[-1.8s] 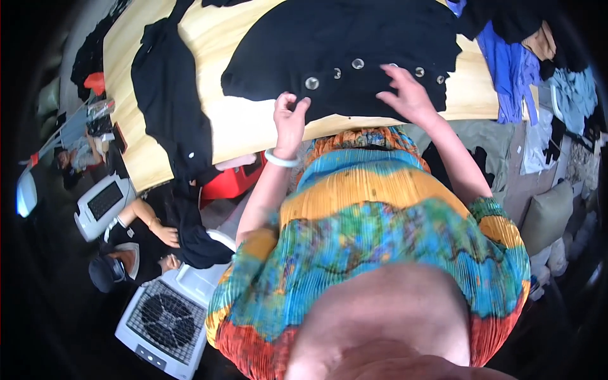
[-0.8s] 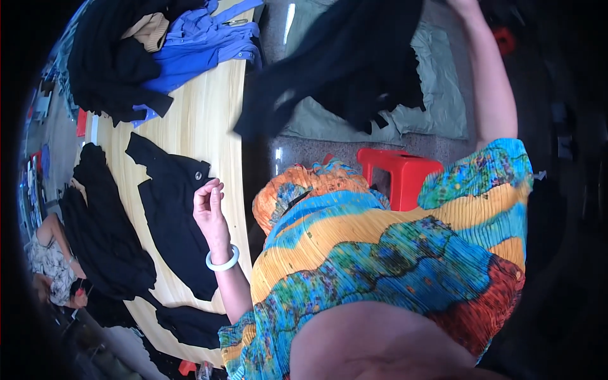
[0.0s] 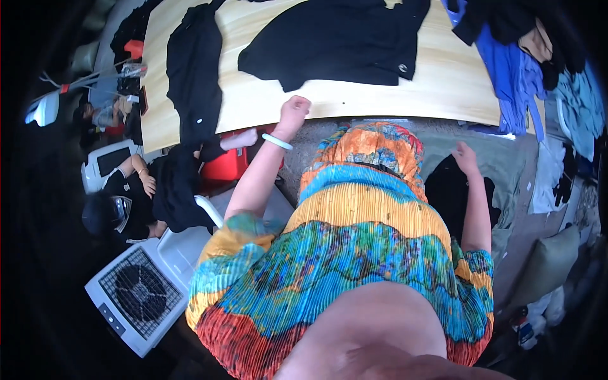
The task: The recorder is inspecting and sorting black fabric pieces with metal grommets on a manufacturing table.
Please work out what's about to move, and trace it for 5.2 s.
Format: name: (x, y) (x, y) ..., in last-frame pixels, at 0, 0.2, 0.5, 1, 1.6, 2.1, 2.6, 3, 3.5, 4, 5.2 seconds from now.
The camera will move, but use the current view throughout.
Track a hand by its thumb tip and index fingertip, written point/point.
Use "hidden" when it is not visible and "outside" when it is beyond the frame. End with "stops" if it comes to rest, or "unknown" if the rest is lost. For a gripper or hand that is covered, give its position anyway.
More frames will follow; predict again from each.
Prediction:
black buttoned garment: (337, 46) (337, 46) (335, 45) (334, 39) (334, 31) (337, 28) (352, 39) (354, 46) (351, 39) (356, 36) (366, 32)
left hand: (307, 103)/(307, 103) (282, 81)/(282, 84) (296, 78)/(295, 83) (268, 15)/(268, 20) (276, 36)/(271, 38) (280, 10)/(278, 13) (306, 61)/(302, 65) (312, 71)/(309, 74) (319, 56)/(317, 62) (327, 58)/(320, 61) (330, 83)/(329, 78)
right hand: (453, 151)/(458, 141) (419, 113)/(420, 102) (384, 91)/(383, 81) (382, 65)/(384, 49) (322, 56)/(316, 48) (294, 59)/(285, 52) (344, 77)/(332, 71) (300, 92)/(302, 85) (323, 77)/(323, 72) (337, 66)/(335, 63) (334, 79)/(335, 79)

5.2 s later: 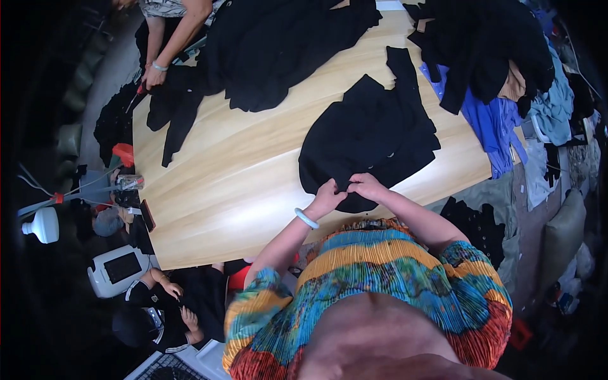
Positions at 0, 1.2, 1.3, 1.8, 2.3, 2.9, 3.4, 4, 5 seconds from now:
black buttoned garment: (371, 138) (373, 145) (364, 144) (333, 149) (362, 160) (357, 167) stops
left hand: (345, 192)/(341, 186) (310, 152)/(315, 144) (296, 148)/(302, 137) (261, 165)/(267, 139) (298, 183)/(297, 178) (308, 198)/(308, 191) (330, 176)/(327, 165) (323, 168)/(319, 167) (337, 172)/(333, 170)
right hand: (349, 190)/(348, 188) (379, 198)/(377, 186) (398, 193)/(398, 180) (386, 163)/(387, 152) (458, 119)/(449, 99) (370, 154)/(365, 145) (344, 193)/(347, 186) (352, 167)/(351, 167) (346, 183)/(344, 177)

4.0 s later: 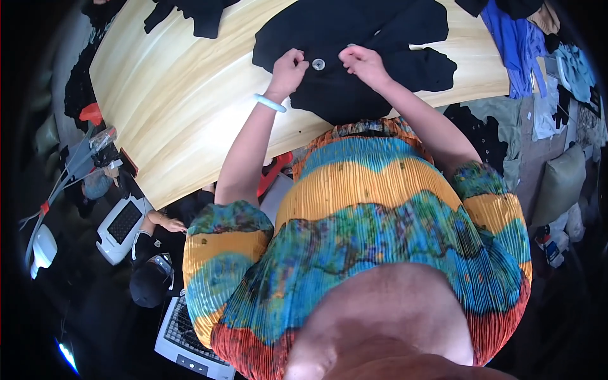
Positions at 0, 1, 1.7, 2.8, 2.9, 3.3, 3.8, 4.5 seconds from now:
left hand: (305, 61)/(300, 61) (324, 64)/(318, 62) (329, 75)/(325, 60) (318, 80)/(320, 67) (318, 82)/(320, 68) (318, 76)/(319, 62) (358, 57)/(345, 44) (358, 50)/(354, 48)
right hand: (342, 57)/(341, 58) (335, 76)/(332, 70) (338, 73)/(340, 68) (396, 29)/(406, 29) (398, 29)/(411, 31) (431, 32)/(432, 33) (365, 80)/(366, 70) (366, 67)/(364, 59)

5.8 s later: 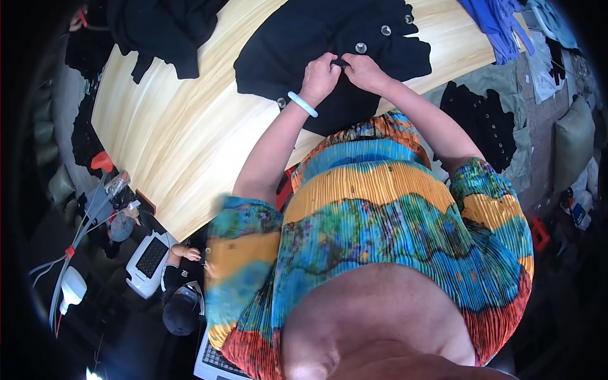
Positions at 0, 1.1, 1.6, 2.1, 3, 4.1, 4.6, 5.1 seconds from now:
left hand: (334, 65)/(334, 56) (355, 54)/(338, 42) (349, 52)/(342, 48) (346, 50)/(340, 45) (340, 57)/(344, 46) (337, 56)/(336, 41) (361, 39)/(360, 37) (371, 39)/(353, 47)
right hand: (348, 66)/(345, 63) (369, 65)/(367, 60) (361, 62)/(360, 57) (354, 62)/(354, 56) (353, 63)/(355, 58) (378, 35)/(373, 38) (381, 38)/(377, 41) (377, 32)/(372, 39)

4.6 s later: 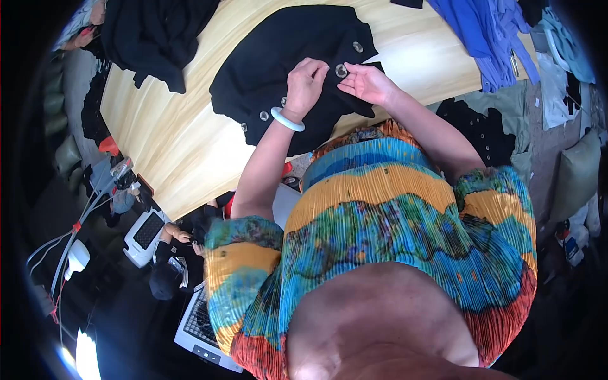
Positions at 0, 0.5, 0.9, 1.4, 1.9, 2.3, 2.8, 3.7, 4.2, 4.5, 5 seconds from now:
black buttoned garment: (295, 76) (295, 76) (298, 75) (297, 77) (296, 75) (293, 77) (293, 77) (301, 69) (300, 69) (300, 71) (305, 69)
left hand: (323, 67)/(322, 65) (337, 64)/(322, 71) (336, 58)/(327, 66) (337, 58)/(334, 64) (344, 71)/(338, 65) (341, 68)/(338, 60) (339, 67)/(341, 62) (374, 56)/(361, 52) (373, 56)/(363, 55) (372, 57)/(364, 50) (369, 60)/(367, 57)
right hand: (347, 63)/(343, 66) (342, 58)/(339, 63) (346, 89)/(346, 80) (346, 72)/(346, 64) (351, 71)/(357, 65) (355, 69)/(358, 66) (359, 68)/(356, 64) (386, 71)/(381, 64) (382, 59)/(385, 50) (383, 58)/(385, 54) (384, 61)/(381, 57)

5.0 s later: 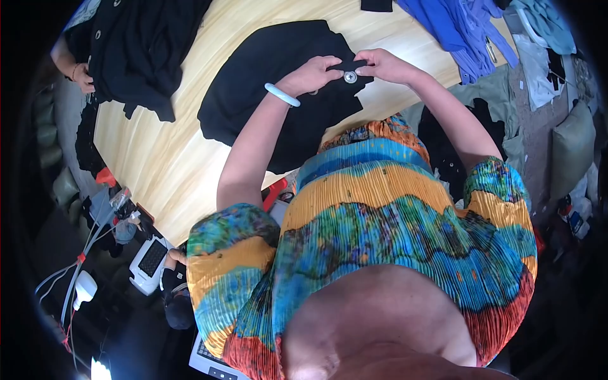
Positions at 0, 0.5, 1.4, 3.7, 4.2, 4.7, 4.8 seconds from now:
black buttoned garment: (280, 90) (285, 92) (289, 93) (464, 201) stops
left hand: (342, 72)/(340, 69) (279, 97)/(262, 94) (292, 131)/(274, 112) (203, 374)/(171, 366) (193, 356)/(155, 351) unknown
right hand: (356, 71)/(353, 67) (397, 69)/(400, 73) (279, 142)/(276, 91) unknown

